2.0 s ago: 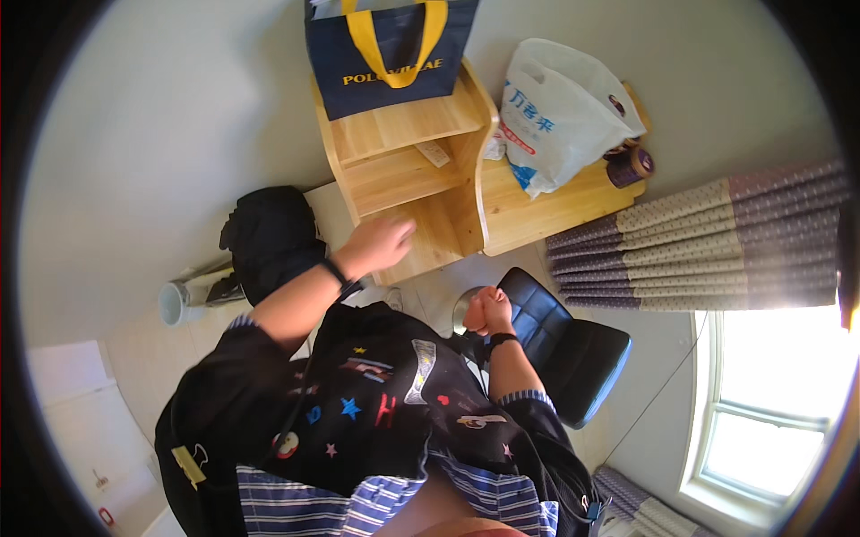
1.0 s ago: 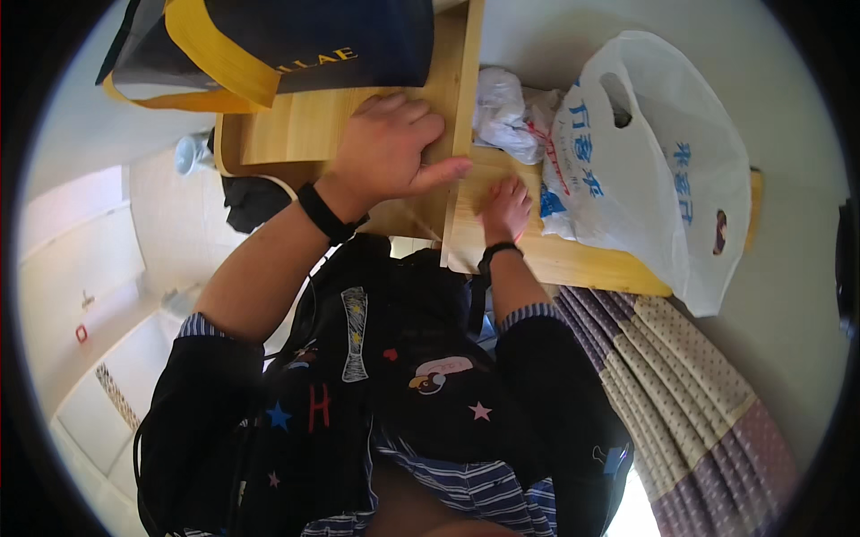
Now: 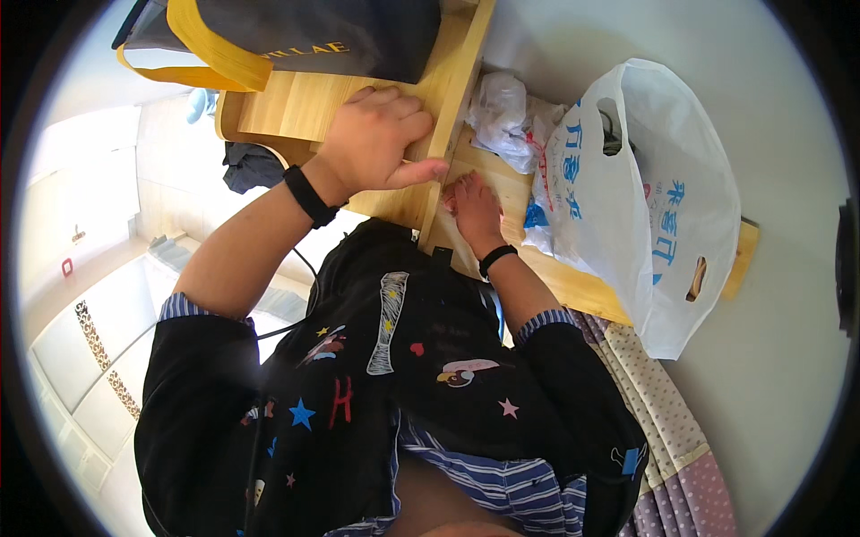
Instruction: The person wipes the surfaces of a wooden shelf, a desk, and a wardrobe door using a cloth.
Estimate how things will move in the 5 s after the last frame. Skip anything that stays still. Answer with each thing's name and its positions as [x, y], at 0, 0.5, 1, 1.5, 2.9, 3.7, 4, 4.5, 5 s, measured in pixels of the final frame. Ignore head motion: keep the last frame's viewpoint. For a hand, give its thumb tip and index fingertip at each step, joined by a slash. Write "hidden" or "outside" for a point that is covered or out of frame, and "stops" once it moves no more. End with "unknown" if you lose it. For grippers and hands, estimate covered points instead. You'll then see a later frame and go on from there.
pink-orange cleaning cloth: [454, 199] [496, 196] [496, 198] [497, 204] [501, 182] [495, 192] [498, 200] [502, 188] [499, 200]
right hand: [459, 194]/[463, 171] [462, 184]/[463, 170] [454, 181]/[462, 166] [455, 182]/[465, 165] [464, 179]/[458, 158] [463, 193]/[456, 169] [460, 194]/[454, 176] [457, 169]/[456, 156] [455, 189]/[455, 172]

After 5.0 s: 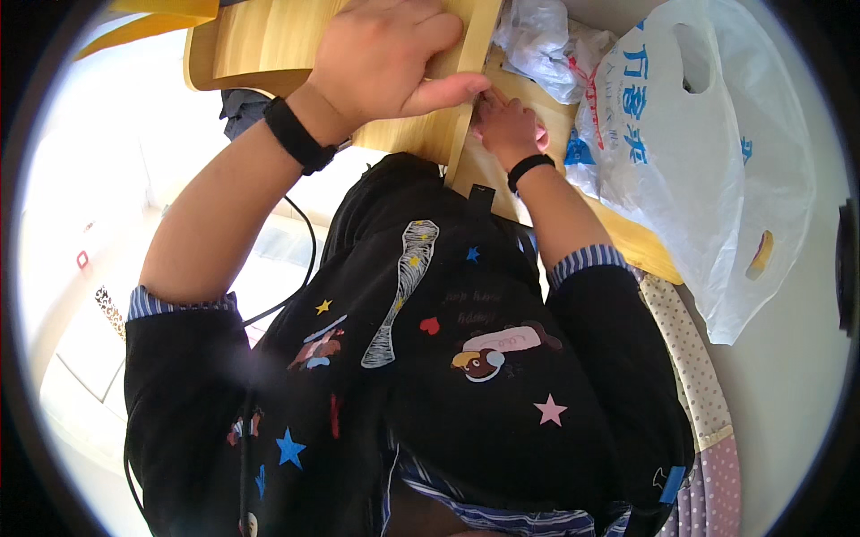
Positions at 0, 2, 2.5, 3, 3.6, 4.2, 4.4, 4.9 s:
pink-orange cleaning cloth: [535, 133] [618, 229] [525, 199] [503, 197] [496, 206] [652, 258] [638, 255] [602, 229]
left hand: [477, 78]/[444, 37] [479, 65]/[457, 32] [496, 98]/[468, 44] [505, 93]/[464, 42] [494, 54]/outside [445, 21]/outside [449, 3]/outside outside
right hand: [484, 121]/[483, 102] [612, 227]/[630, 225] [515, 211]/[532, 192] [495, 192]/[506, 186] [502, 199]/[494, 198] [651, 239]/[659, 242] [631, 238]/[647, 240] [654, 203]/[663, 201]

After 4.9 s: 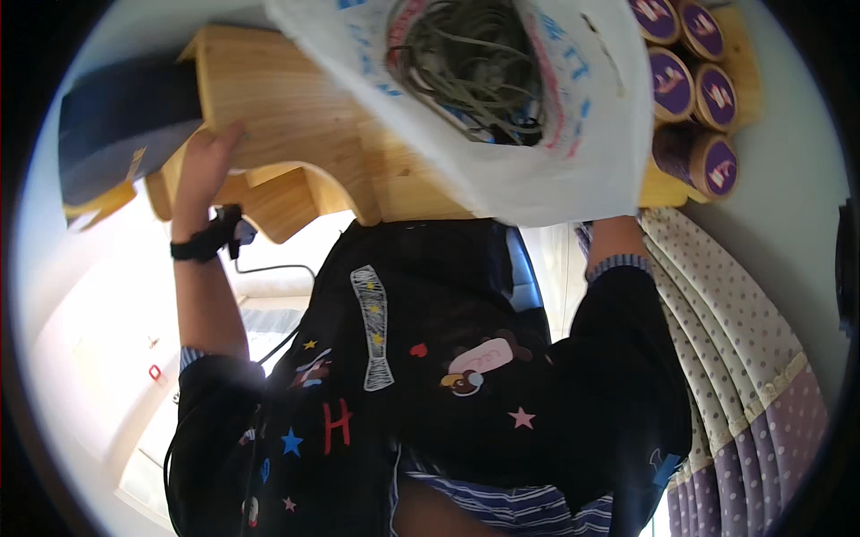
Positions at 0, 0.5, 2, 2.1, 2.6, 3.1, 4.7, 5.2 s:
pink-orange cleaning cloth: [554, 189] [492, 185] [260, 160] [261, 159] [188, 162] [240, 126] [239, 87] hidden
left hand: [234, 126]/[232, 132] [243, 195]/[244, 188] [176, 168]/[179, 167] [174, 168]/[179, 168] [167, 163]/[177, 164] [176, 160]/[182, 160] unknown
right hand: [595, 132]/[607, 124] [475, 193]/[492, 166] [259, 171]/[250, 135] [257, 161]/[244, 130] [203, 199]/[192, 177] [245, 168]/[248, 154] [219, 94]/[221, 63] [248, 133]/[250, 115]

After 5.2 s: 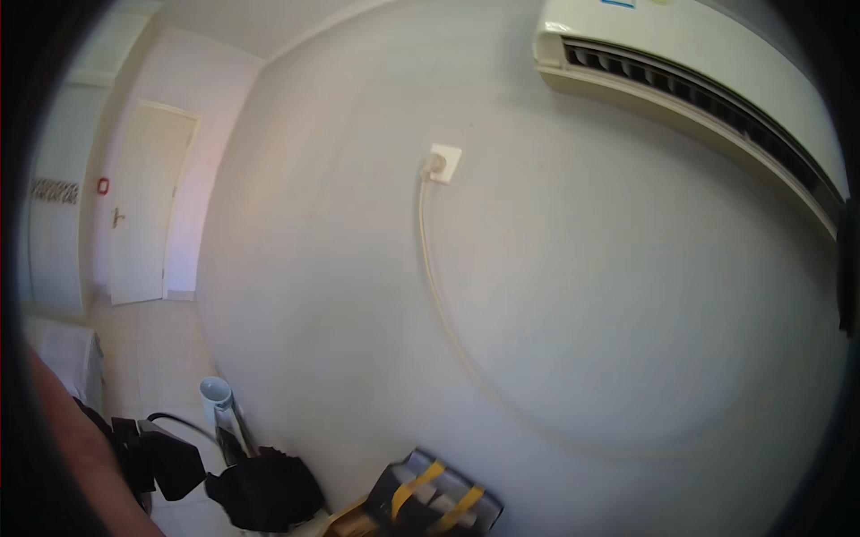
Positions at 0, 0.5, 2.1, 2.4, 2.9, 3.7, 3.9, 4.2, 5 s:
left hand: [151, 517]/[132, 473] [66, 362]/[66, 340] unknown

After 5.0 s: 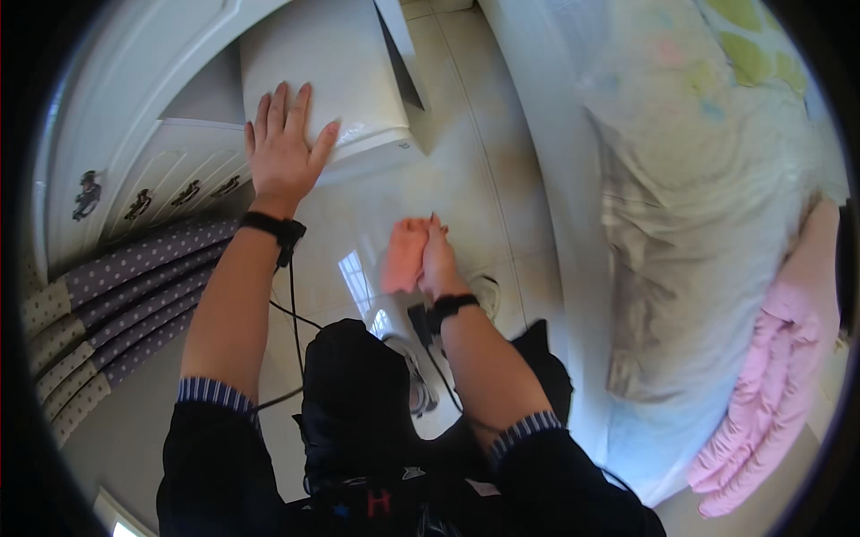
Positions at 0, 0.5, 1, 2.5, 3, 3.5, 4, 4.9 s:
pink-orange cleaning cloth: [406, 254] [366, 177] [369, 159] [389, 120] [373, 154] [293, 184] [403, 152] [393, 195]
left hand: [342, 120]/[315, 77] [348, 145]/[328, 78] [374, 125]/[353, 57] [313, 95]/[320, 61] [308, 97]/[312, 65] [307, 93]/[313, 61] [316, 92]/[323, 60] [368, 81]/[359, 31]
right hand: [440, 218]/[423, 222] [388, 160]/[376, 151] [418, 132]/[396, 118] [341, 126]/[377, 106] [380, 134]/[375, 135] [332, 157]/[317, 148] [427, 134]/[410, 123] [391, 194]/[400, 185]

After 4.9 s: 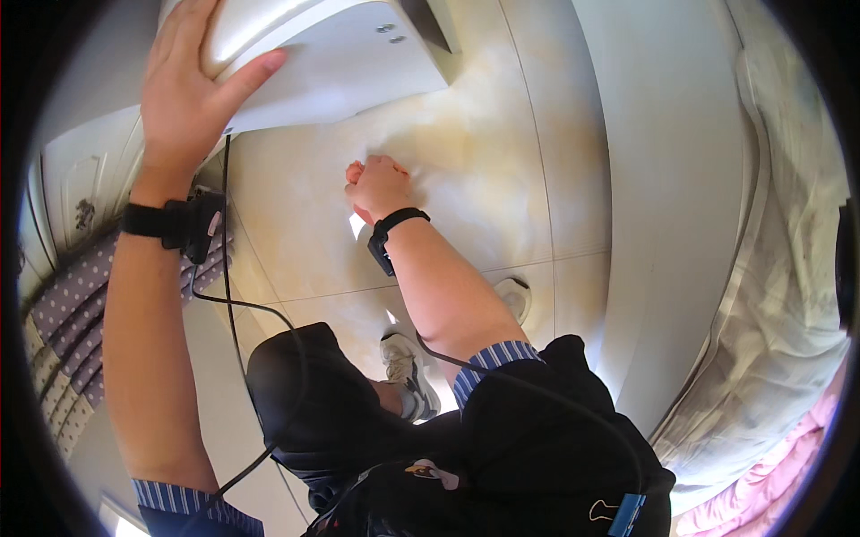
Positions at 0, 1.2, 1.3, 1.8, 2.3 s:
pink-orange cleaning cloth: [361, 181] [358, 204] stops
left hand: [264, 33]/outside [244, 82]/[184, 14] [245, 81]/[185, 11] [226, 68]/outside [232, 64]/outside
right hand: [362, 176]/[375, 163] [437, 118]/[439, 94] [465, 107]/[471, 89] [450, 118]/[448, 101] [530, 83]/[540, 81]

